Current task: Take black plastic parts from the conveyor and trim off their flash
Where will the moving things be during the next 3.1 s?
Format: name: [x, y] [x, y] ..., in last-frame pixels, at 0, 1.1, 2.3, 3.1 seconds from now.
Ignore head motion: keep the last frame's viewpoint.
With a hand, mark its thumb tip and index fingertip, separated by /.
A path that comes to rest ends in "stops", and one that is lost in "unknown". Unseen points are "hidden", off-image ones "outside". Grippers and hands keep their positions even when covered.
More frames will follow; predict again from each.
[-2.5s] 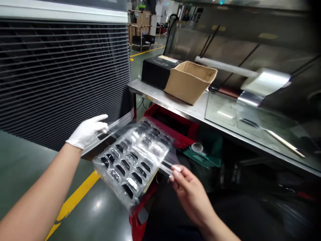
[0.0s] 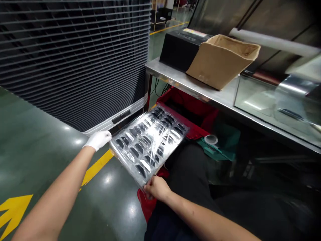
clear plastic sheet: [148, 144] [151, 139] [158, 136] [157, 138]
left hand: [112, 138]/[109, 138] [160, 149]/[160, 138] [135, 135]/[131, 127] [122, 135]/[116, 128]
right hand: [143, 187]/[147, 193] [143, 187]/[152, 187] [172, 132]/[172, 125] [165, 167]/[158, 158]

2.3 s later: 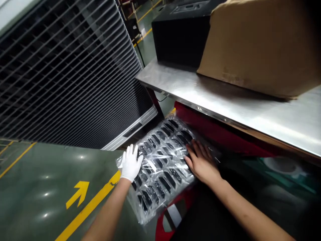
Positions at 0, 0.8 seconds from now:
left hand: [141, 156]/[137, 146] [124, 159]/[119, 151]
right hand: [187, 156]/[187, 145] [168, 212]/[162, 196]

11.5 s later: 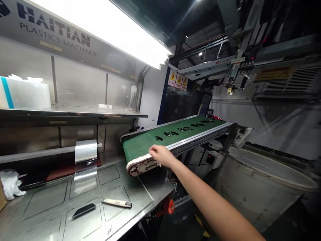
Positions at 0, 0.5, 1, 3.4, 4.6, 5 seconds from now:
black plastic part: [159, 139] [153, 135] outside outside hidden hidden
right hand: [148, 156]/[148, 156] [152, 138]/[153, 137] outside outside unknown

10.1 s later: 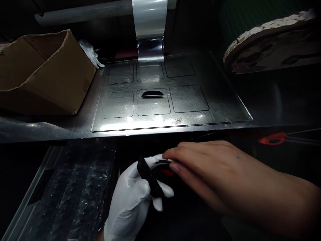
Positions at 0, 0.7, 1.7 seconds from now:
black plastic part: [149, 177] [146, 176] [143, 169]
cream-handled trimming knife: [168, 164] [162, 173] [165, 173]
left hand: [148, 177]/[161, 161] [146, 175]/[152, 155] [137, 164]/[139, 153]
right hand: [174, 166]/[164, 163] [174, 176]/[160, 173] [182, 177]/[181, 183]

